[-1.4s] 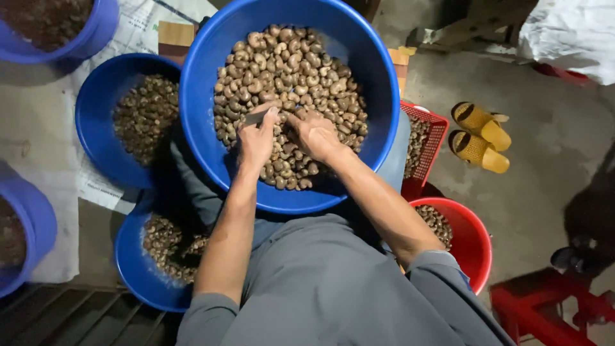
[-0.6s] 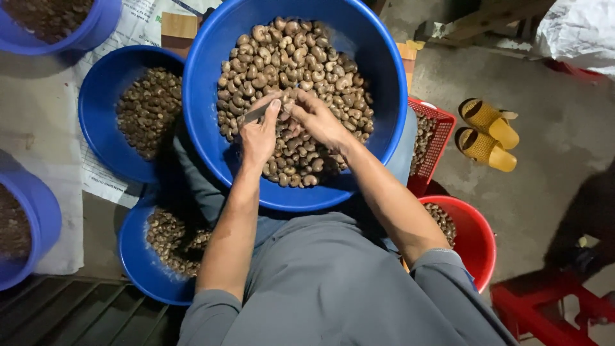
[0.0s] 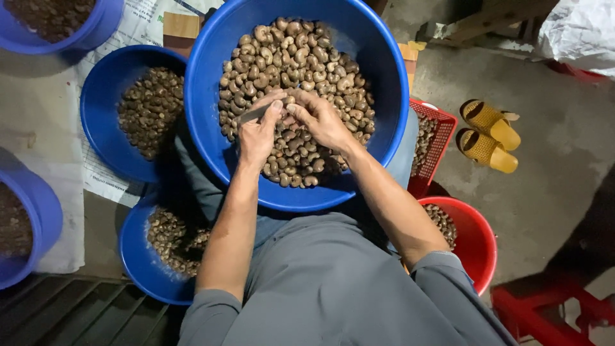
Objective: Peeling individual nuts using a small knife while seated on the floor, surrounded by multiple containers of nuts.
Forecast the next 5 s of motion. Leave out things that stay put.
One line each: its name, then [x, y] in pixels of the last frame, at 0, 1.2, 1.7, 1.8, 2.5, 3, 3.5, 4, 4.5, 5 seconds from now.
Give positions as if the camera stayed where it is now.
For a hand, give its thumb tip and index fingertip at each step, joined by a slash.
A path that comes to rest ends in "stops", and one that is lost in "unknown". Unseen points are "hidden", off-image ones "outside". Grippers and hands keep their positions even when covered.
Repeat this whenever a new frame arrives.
small flat knife: [255, 114] [250, 113] [250, 113] [250, 114] [252, 114] [255, 114] [254, 114] [256, 112] [259, 110] [269, 112]
right hand: [291, 107]/[285, 96] [286, 109]/[291, 96] [289, 107]/[298, 96] [288, 108]/[298, 95] [289, 112]/[291, 92] [295, 106]/[292, 95] [293, 105]/[289, 93] [421, 90]/[418, 83] [428, 126]/[439, 130] [330, 94]/[329, 83]

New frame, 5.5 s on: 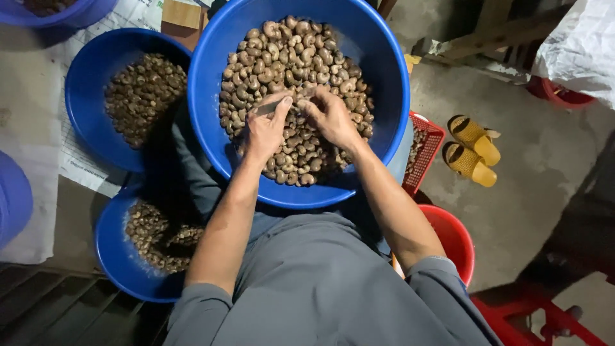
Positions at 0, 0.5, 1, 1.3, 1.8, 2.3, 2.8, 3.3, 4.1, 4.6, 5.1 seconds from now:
small flat knife: [268, 108] [264, 106] [259, 107] [258, 109] [264, 109] [262, 109] [269, 104] [273, 105] [282, 115] [276, 110] [267, 110]
brown cashew nut: [301, 102] [299, 101] [297, 99] [301, 94] [300, 100] [303, 94] [426, 101] hidden hidden hidden hidden
right hand: [301, 102]/[302, 99] [303, 105]/[303, 105] [301, 105]/[304, 107] [308, 96]/[303, 103] [304, 103]/[302, 101] [309, 99]/[303, 102] [424, 104]/[419, 105] [430, 128]/[438, 126] [314, 113]/[310, 101] [303, 113]/[311, 99] [299, 104]/[300, 97]

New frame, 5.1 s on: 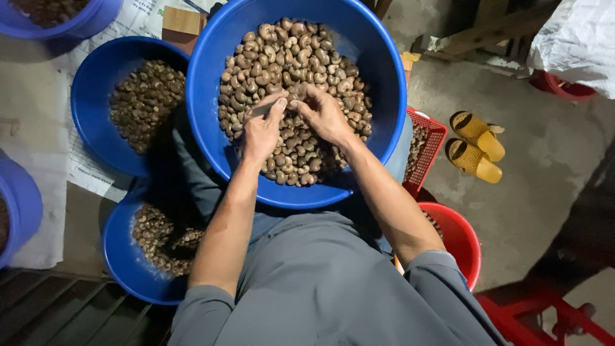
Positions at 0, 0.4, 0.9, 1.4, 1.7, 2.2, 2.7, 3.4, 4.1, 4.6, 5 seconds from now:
right hand: [294, 104]/[295, 98] [293, 107]/[297, 96] [295, 103]/[291, 91] [297, 98]/[293, 92] [295, 102]/[296, 92] [293, 108]/[298, 97] [291, 110]/[293, 92] [287, 114]/[298, 100] [287, 115]/[303, 99] [306, 99]/[315, 90] [434, 110]/[447, 104]

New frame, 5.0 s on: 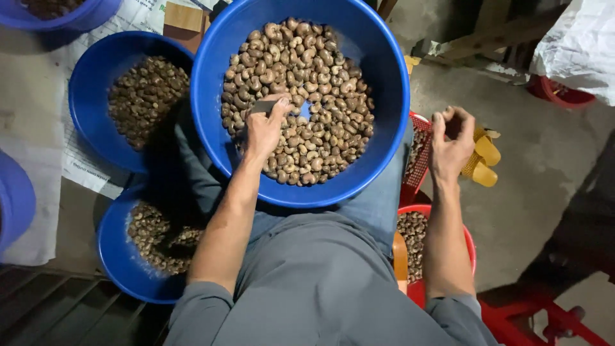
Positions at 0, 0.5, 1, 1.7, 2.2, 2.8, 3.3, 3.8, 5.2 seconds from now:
small flat knife: [263, 107] [270, 108] [278, 110] [272, 110] [263, 112] [259, 109] [257, 110] stops
right hand: [437, 114]/[449, 108] [403, 98]/[414, 84] [316, 97]/[314, 88] [301, 102]/[306, 96] [294, 100]/[291, 90] [292, 104]/[294, 89] [294, 105]/[298, 94] [291, 103]/[294, 83] [292, 101]/[297, 105]

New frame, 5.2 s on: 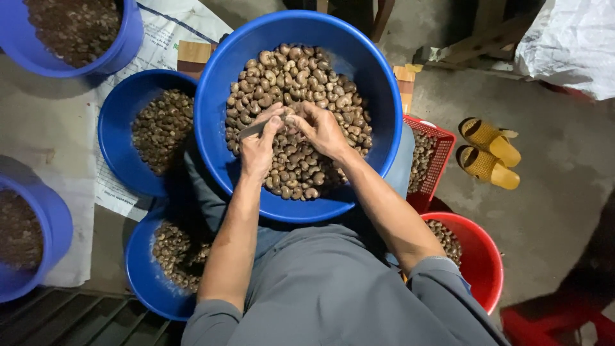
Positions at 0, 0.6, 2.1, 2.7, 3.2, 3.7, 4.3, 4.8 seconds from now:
small flat knife: [253, 130] [262, 132] [275, 127] [282, 130] [262, 133] [256, 132] stops
brown cashew nut: hidden hidden hidden hidden [301, 108] [287, 118] stops
left hand: [280, 119]/[284, 112] [286, 123]/[289, 118] [292, 120]/[293, 118] [292, 124]/[293, 118] [285, 122]/[287, 116] [278, 120]/[281, 114] stops
right hand: [287, 120]/[292, 122] [299, 110]/[293, 116] [437, 136]/[441, 134] [342, 105]/[344, 93] [302, 107]/[303, 103] [292, 120]/[290, 107] stops

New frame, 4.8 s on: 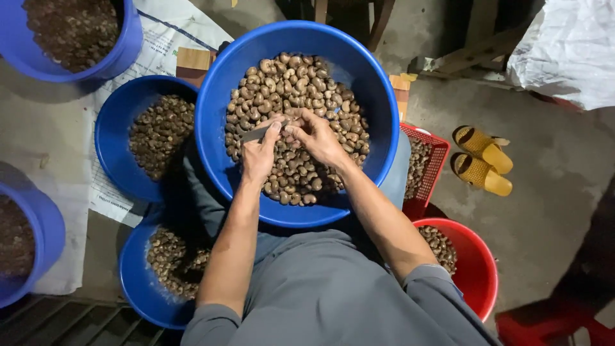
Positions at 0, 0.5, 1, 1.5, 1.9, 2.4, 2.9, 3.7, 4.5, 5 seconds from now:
brown cashew nut: [287, 124] [288, 125] [289, 125] [289, 124] [287, 123] [290, 123] [288, 121] [288, 120] [343, 101] hidden
right hand: [290, 129]/[289, 113] [286, 133]/[288, 118] [286, 135]/[295, 123] [288, 134]/[294, 119] [286, 131]/[294, 120] [292, 123]/[288, 118] [296, 122]/[286, 114] [299, 120]/[287, 109] [353, 107]/[351, 94] [445, 149]/[448, 145]

